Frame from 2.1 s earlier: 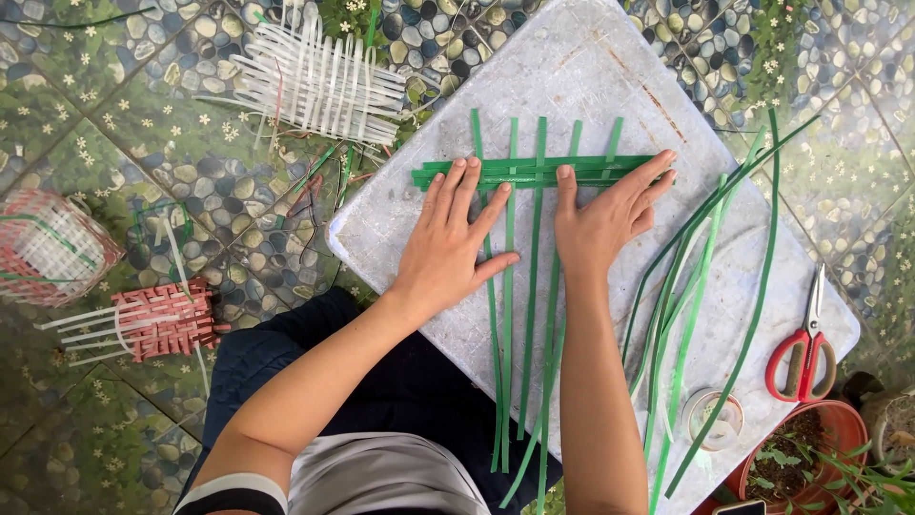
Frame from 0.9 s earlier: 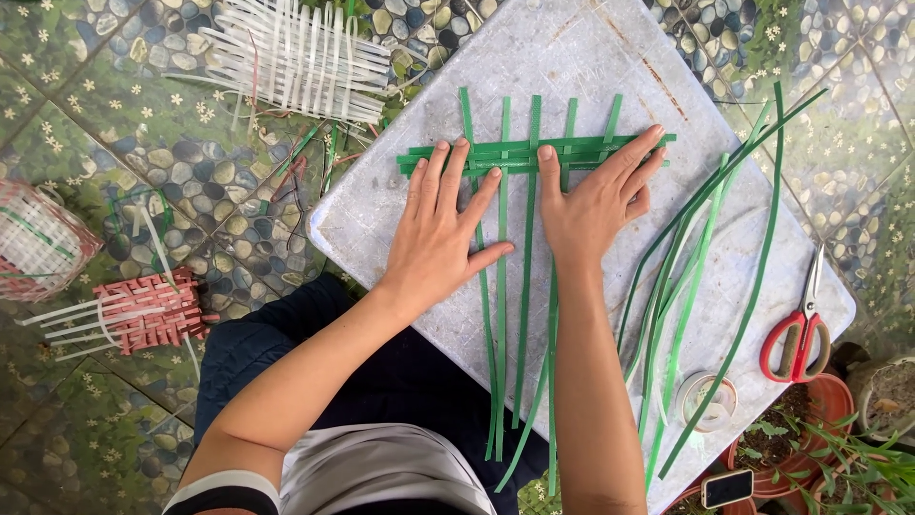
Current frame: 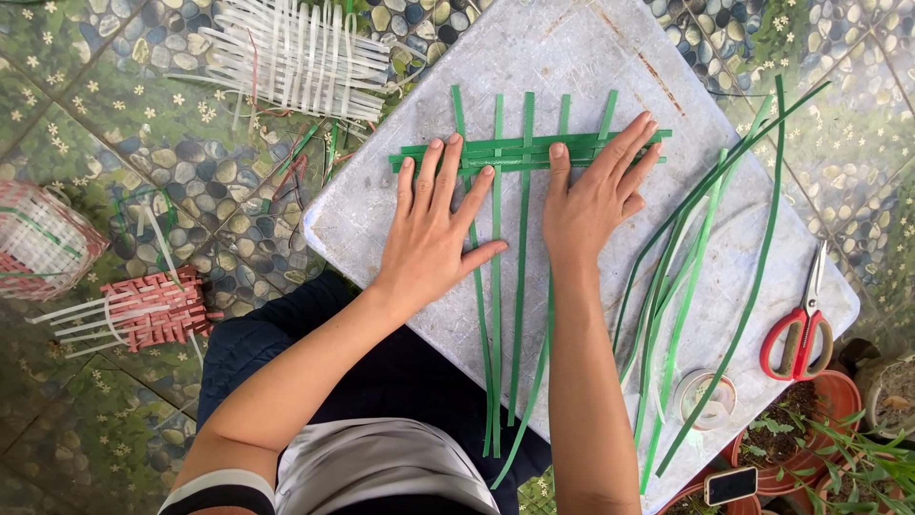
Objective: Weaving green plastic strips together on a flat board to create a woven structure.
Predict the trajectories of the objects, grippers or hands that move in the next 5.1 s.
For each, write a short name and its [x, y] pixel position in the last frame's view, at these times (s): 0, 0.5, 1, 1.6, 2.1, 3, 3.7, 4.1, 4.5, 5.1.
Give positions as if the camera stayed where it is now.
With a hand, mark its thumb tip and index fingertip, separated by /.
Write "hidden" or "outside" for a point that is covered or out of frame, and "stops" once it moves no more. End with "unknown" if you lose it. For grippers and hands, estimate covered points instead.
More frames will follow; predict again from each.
left hand: [510, 244]/[493, 171] [507, 240]/[484, 166] [506, 233]/[486, 168] [483, 200]/[483, 165] [511, 198]/[509, 163] stops
right hand: [558, 140]/[644, 119] [639, 172]/[704, 156] [602, 170]/[601, 150] [595, 170]/[584, 125] [583, 166]/[576, 134] [598, 220]/[610, 201] [598, 204]/[596, 200] [581, 231]/[613, 215] [563, 239]/[569, 232] [574, 215]/[571, 221]

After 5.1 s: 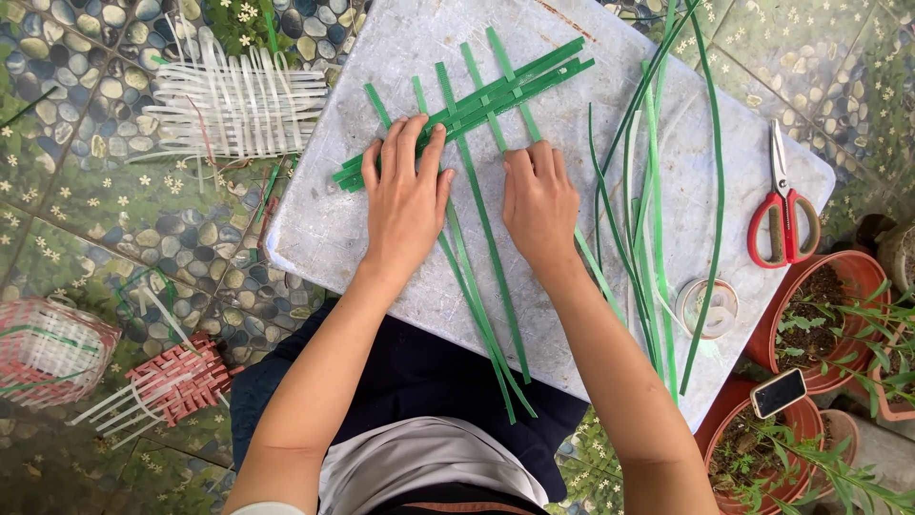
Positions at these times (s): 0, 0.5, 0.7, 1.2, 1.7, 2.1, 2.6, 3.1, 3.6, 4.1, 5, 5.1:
woven green strip lattice: [466, 157] [471, 154] [470, 153] [482, 150] [478, 156] [471, 149] [468, 150] [473, 154] [476, 147] [483, 158] [488, 165] [492, 162]
left hand: [448, 169]/[441, 131] [451, 168]/[442, 131] [452, 169]/[443, 130] [459, 172]/[452, 131] [456, 170]/[444, 130] [454, 167]/[445, 128] [452, 168]/[442, 130] [443, 166]/[442, 129] [441, 166]/[444, 126] [440, 167]/[441, 129] [447, 158]/[441, 114] [452, 158]/[448, 112]
right hand: [512, 162]/[512, 169] [516, 159]/[539, 128] [515, 159]/[529, 132] [520, 162]/[539, 129] [498, 175]/[518, 136] [485, 192]/[483, 170] [491, 173]/[485, 164] [461, 220]/[462, 207] [470, 195]/[468, 183] [457, 259]/[452, 233] [568, 358]/[572, 335] [665, 394]/[659, 367]

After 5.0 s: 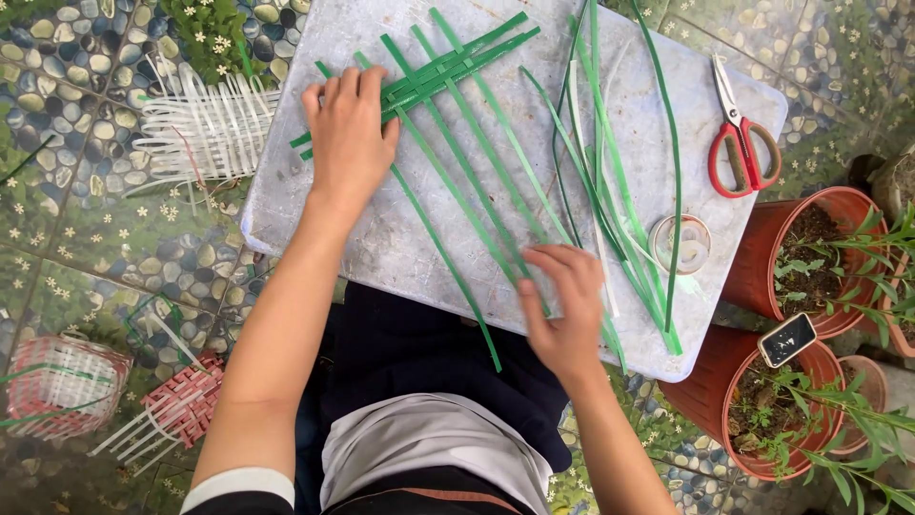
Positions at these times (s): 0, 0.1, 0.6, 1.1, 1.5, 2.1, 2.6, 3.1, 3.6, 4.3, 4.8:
woven green strip lattice: [436, 122] [438, 116] [399, 131] [409, 147] [439, 153] [446, 132] [442, 115] [437, 114] [429, 116] [433, 119] [429, 124]
light green plastic strip: [612, 179] [612, 179] [612, 179] [612, 179] [612, 179] [612, 179] [617, 161] [725, 120] [749, 186] [548, 259] [581, 191]
left hand: [397, 120]/[383, 77] [399, 116]/[388, 71] [321, 125]/[299, 72] [332, 147]/[315, 97] [381, 155]/[372, 117] [390, 137]/[393, 95] [380, 119]/[391, 76] [380, 119]/[389, 77] [381, 116]/[389, 89] [435, 89]/[401, 69] [427, 97]/[439, 69]
right hand: [524, 278]/[525, 256] [620, 298]/[615, 277] [798, 378]/[780, 352] [552, 339]/[534, 296] [577, 282]/[580, 289] [634, 273]/[634, 245] [621, 162]/[629, 158] [733, 72]/[739, 68] [611, 142]/[618, 101] [518, 222]/[505, 181] [544, 189]/[541, 172]

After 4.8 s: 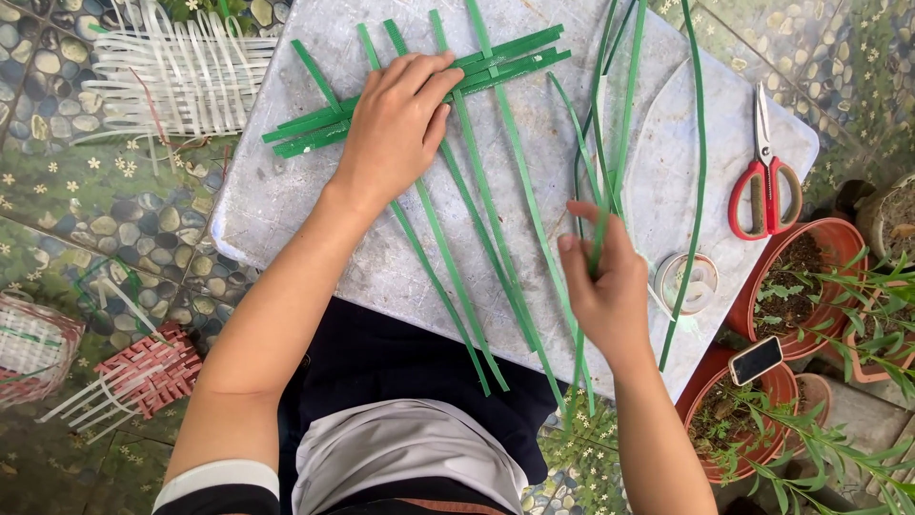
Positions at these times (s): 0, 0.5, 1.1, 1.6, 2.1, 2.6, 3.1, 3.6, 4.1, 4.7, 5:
woven green strip lattice: [440, 136] [441, 136] [443, 134] [445, 144] [465, 160] [459, 161] [430, 154] [356, 157] [358, 163] [384, 184] [389, 176]
light green plastic strip: [600, 229] [540, 220] [530, 211] [549, 272] [641, 321] [618, 258] [648, 247] [563, 323] [551, 295] [575, 221] [584, 196]
left hand: [442, 104]/[460, 74] [485, 125]/[473, 41] [491, 123]/[473, 46] [495, 101]/[477, 51] [459, 165]/[483, 61] [416, 236]/[493, 125] [420, 220]/[450, 103] [367, 225]/[355, 102] [366, 238]/[359, 132] [390, 255]/[367, 135] [424, 240]/[378, 127]
right hand: [567, 238]/[565, 216] [521, 182]/[525, 150] [517, 186]/[509, 162] [515, 253]/[537, 222] [605, 305]/[673, 271] [621, 233]/[640, 223] [638, 229]/[671, 224] [536, 309]/[567, 271] [514, 289]/[527, 279] [564, 222]/[576, 222] [572, 189]/[577, 173]

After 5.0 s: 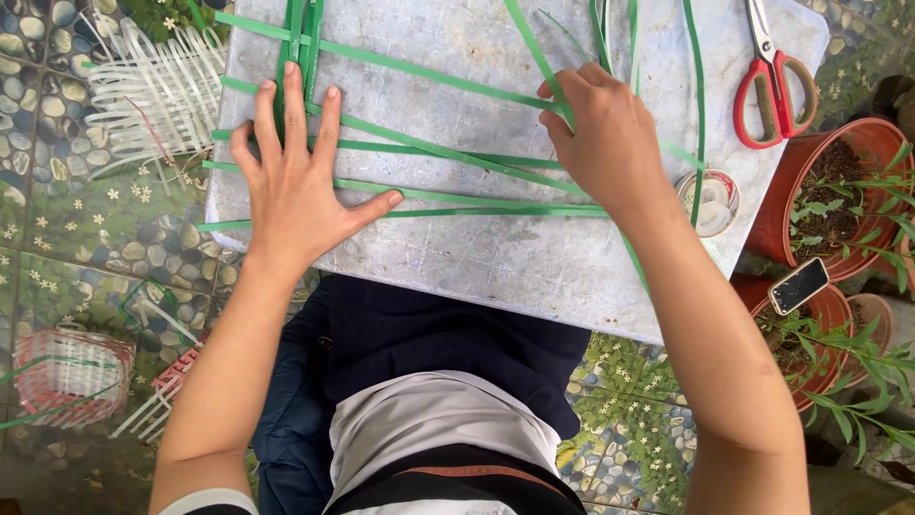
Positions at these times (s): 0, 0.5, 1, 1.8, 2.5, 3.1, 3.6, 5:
woven green strip lattice: [357, 136] [359, 139] [356, 144] [371, 153] [370, 156] [346, 161] [344, 171] [404, 203]
light green plastic strip: [575, 132] [578, 210] [611, 162] [594, 274] [683, 242] [607, 281] [462, 340] [482, 430]
left hand: [405, 196]/[337, 86] [391, 199]/[333, 103] [393, 197]/[333, 98] [398, 204]/[346, 107] [372, 193]/[367, 130] [344, 185]/[352, 158] [310, 205]/[316, 149] [345, 222]/[374, 202]
right hand: [549, 117]/[552, 99] [542, 200]/[560, 195] [574, 148]/[585, 142] [566, 263]/[567, 239] [666, 204]/[668, 187] [603, 279]/[577, 257] [450, 334]/[438, 293] [470, 382]/[458, 383]

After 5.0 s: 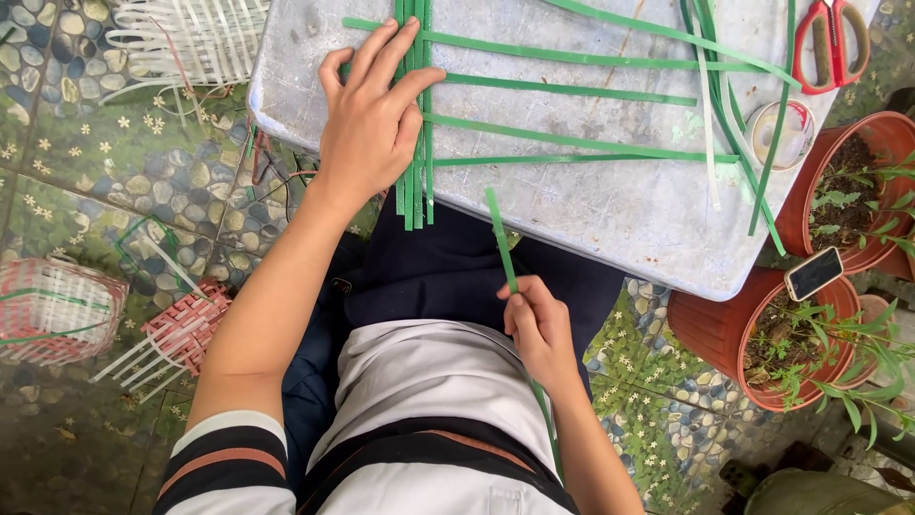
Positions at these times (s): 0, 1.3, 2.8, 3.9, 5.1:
light green plastic strip: [526, 343] [522, 333] [538, 298] [535, 292] [524, 278]
left hand: [407, 99]/[440, 80] [432, 98]/[440, 80] [445, 87]/[445, 77] [475, 86]/[468, 84] [476, 77]/[463, 81]
right hand: [517, 292]/[502, 296] [512, 286]/[508, 247] [528, 204]/[519, 178] [524, 196]/[517, 189] [522, 193]/[508, 192]

